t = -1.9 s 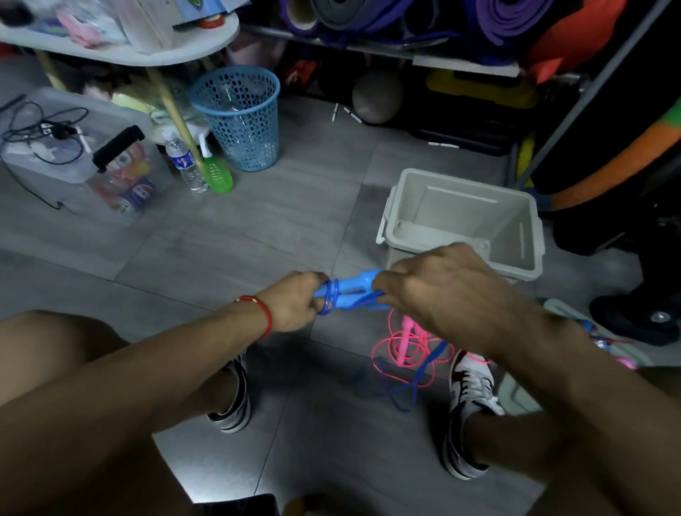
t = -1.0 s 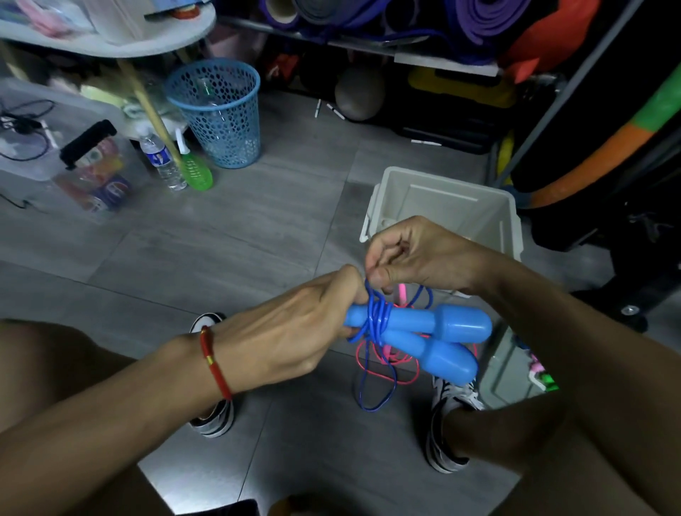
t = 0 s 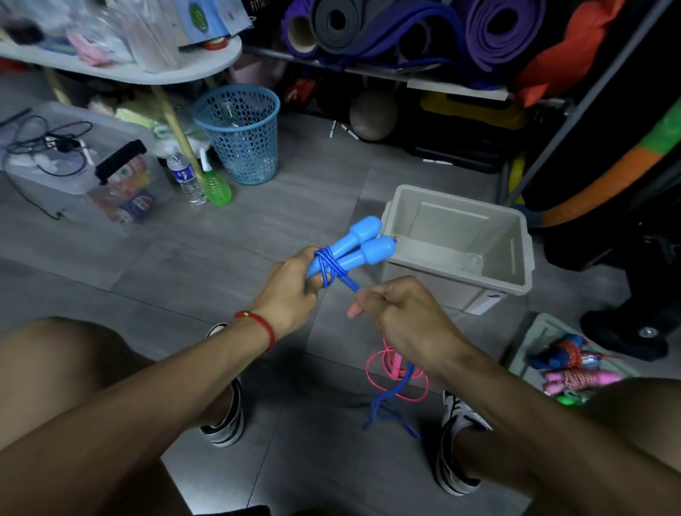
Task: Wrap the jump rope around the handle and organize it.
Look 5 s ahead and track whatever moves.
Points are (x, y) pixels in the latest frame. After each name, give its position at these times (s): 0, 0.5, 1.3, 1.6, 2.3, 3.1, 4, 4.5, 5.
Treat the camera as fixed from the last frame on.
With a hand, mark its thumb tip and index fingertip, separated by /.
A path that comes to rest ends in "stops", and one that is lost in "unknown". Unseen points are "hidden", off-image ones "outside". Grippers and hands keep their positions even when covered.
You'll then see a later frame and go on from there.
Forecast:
blue jump rope: (347, 253) (385, 251) (378, 244) (359, 233) (400, 312) (385, 280) (358, 266) (385, 317) (372, 249)
left hand: (320, 273)/(331, 254) (338, 274)/(349, 245) (380, 251)/(379, 263) (359, 237)/(350, 247) (401, 325)/(377, 300) (383, 305)/(383, 275) (355, 280)/(348, 248) (384, 330)/(364, 305) (377, 279)/(366, 262)
right hand: (369, 290)/(354, 313) (385, 247)/(382, 276) (376, 264)/(370, 263) (375, 266)/(376, 295) (395, 286)/(399, 277) (398, 296)/(403, 300) (377, 278)/(373, 297) (381, 296)/(390, 293) (385, 274)/(378, 282)

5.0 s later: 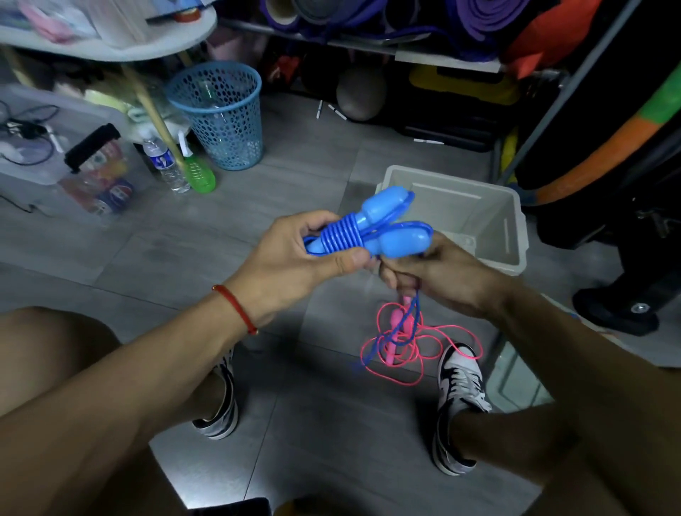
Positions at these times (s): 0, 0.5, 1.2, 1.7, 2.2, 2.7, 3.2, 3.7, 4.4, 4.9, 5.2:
blue jump rope: (362, 232) (340, 226) (356, 221) (358, 208) (363, 224) (360, 213) (385, 216) (358, 207) (368, 207) (367, 204) (371, 212)
left hand: (368, 264)/(356, 246) (348, 240)/(335, 223) (352, 228)/(360, 225) (355, 223)/(347, 208) (372, 236)/(378, 231) (363, 228)/(345, 220) (391, 229)/(375, 195) (362, 232)/(347, 220) (370, 223)/(374, 222) (358, 220)/(351, 215) (364, 235)/(354, 207)
right hand: (377, 258)/(369, 267) (366, 253)/(359, 282) (369, 222)/(370, 241) (363, 227)/(382, 261) (376, 218)/(367, 235) (366, 225)/(378, 255) (383, 195)/(382, 228) (372, 218)/(376, 249) (375, 204)/(369, 226) (372, 215)/(374, 243) (365, 211)/(382, 254)

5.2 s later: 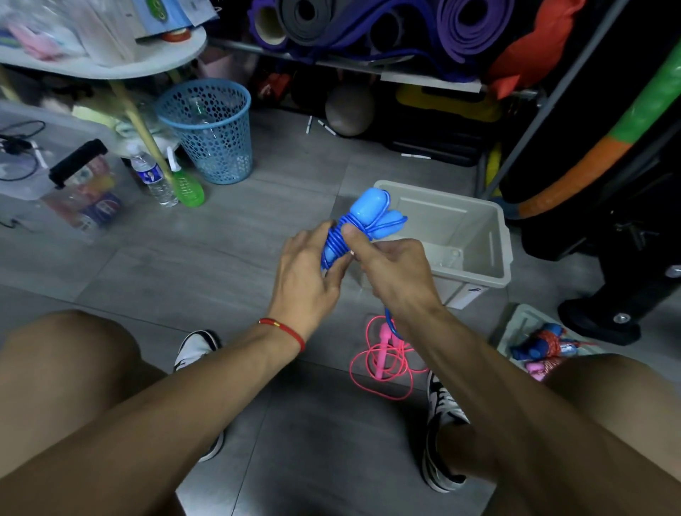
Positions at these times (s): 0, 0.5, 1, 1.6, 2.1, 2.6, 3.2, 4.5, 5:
blue jump rope: (353, 230) (354, 237) (352, 250) (362, 270) (355, 249) (357, 249) (365, 265) (348, 268) (336, 256)
left hand: (347, 253)/(337, 225) (353, 257)/(364, 266) (340, 266)/(325, 251) (356, 274)/(361, 264) (354, 271)/(349, 223) (360, 267)/(358, 236) (359, 264)/(361, 251) (344, 280)/(331, 248) (326, 256)/(329, 233)
right hand: (347, 230)/(364, 271) (358, 243)/(344, 255) (359, 261)/(367, 275) (371, 254)/(375, 260) (362, 260)/(373, 256) (365, 246)/(371, 243) (376, 233)/(372, 231) (353, 257)/(359, 256) (340, 264)/(354, 262)

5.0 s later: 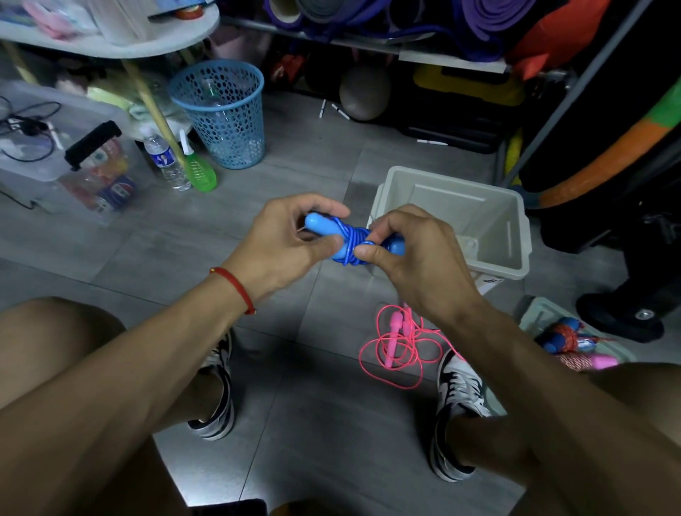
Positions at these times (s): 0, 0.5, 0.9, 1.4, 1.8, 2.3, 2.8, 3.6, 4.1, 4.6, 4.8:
blue jump rope: (351, 240) (354, 250) (357, 252) (352, 236) (349, 239) (343, 242) (334, 250) (347, 242) (340, 245) (343, 253) (342, 254)
left hand: (341, 241)/(344, 216) (344, 241)/(343, 236) (358, 270)/(348, 228) (355, 246)/(338, 198) (355, 233)/(360, 207) (350, 229)/(368, 214) (351, 236)/(346, 219) (358, 235)/(348, 205) (346, 224)/(343, 213) (355, 230)/(349, 220) (357, 230)/(349, 222)
right hand: (355, 249)/(370, 247) (356, 241)/(370, 246) (352, 250)/(367, 248) (370, 233)/(374, 237) (372, 223)/(372, 224) (368, 227)/(367, 216) (352, 243)/(357, 235) (376, 221)/(376, 224) (363, 221)/(362, 220) (361, 237)/(367, 225) (362, 239)/(362, 219)

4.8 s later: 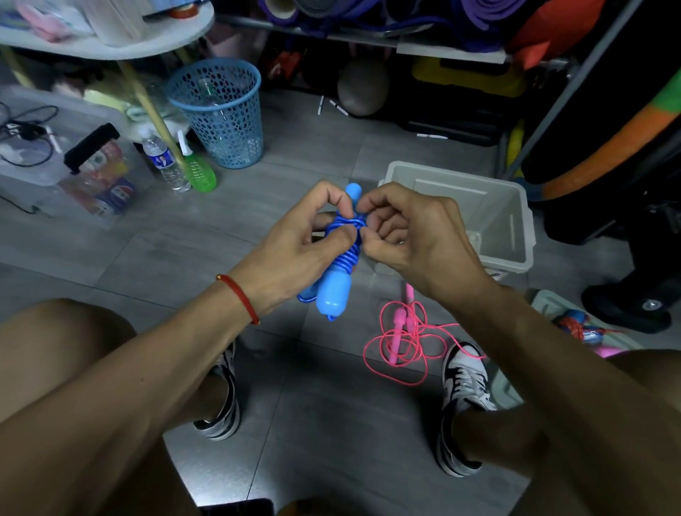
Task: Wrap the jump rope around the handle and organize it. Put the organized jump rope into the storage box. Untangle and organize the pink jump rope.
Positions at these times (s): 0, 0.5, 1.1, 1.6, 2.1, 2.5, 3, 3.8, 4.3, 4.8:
blue jump rope: (343, 251) (342, 242) (357, 250) (427, 240) (612, 359) (615, 409) (610, 398) stops
pink jump rope: (403, 336) (403, 336) (403, 336) (403, 336) (403, 336) (403, 336) (403, 336) (403, 336) (409, 279) (414, 278)
left hand: (357, 227)/(349, 219) (359, 233)/(350, 221) (378, 257)/(362, 221) (439, 266)/(455, 215) (575, 310)/(590, 282) (548, 320)/(551, 304) (506, 301)/(520, 287) (360, 272)/(375, 257) (379, 260)/(382, 242) (372, 255)/(364, 261)
right hand: (363, 235)/(362, 215) (367, 232)/(374, 224) (396, 228)/(401, 231) (447, 241)/(441, 230) (643, 383)/(638, 385) (609, 396)/(604, 411) (583, 364)/(578, 364) (400, 297)/(405, 307) (410, 240)/(406, 235) (565, 187)/(552, 181)

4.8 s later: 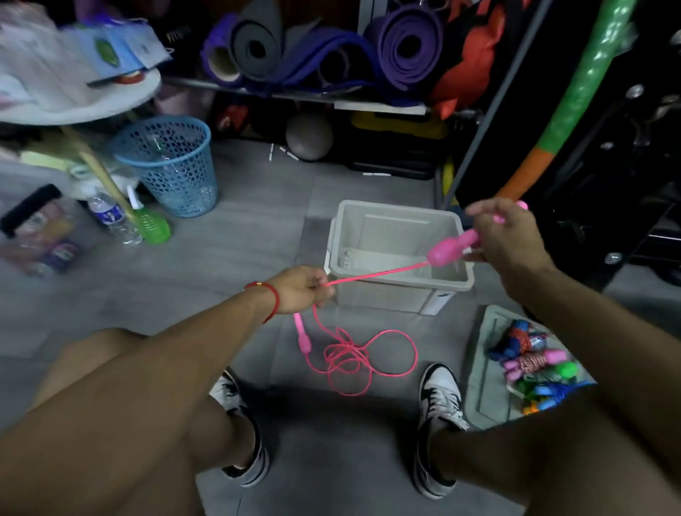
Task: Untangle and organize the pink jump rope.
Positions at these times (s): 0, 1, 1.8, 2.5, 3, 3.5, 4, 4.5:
pink jump rope: (367, 309) (333, 336) (339, 357) (288, 310) (296, 271) (304, 256) (155, 232) (315, 272)
left hand: (329, 290)/(322, 297) (285, 286)/(300, 258) (291, 364)/(280, 377) (295, 311)/(289, 318) (296, 280)/(297, 295) (311, 266)/(315, 266) (160, 216)/(160, 221) (320, 278)/(326, 285)
right hand: (478, 218)/(467, 214) (364, 348)/(386, 353) (345, 390)/(347, 380) (325, 271)/(330, 275) (316, 233)/(325, 253) (312, 284)/(317, 301) (388, 326)/(399, 339) (335, 285)/(339, 304)

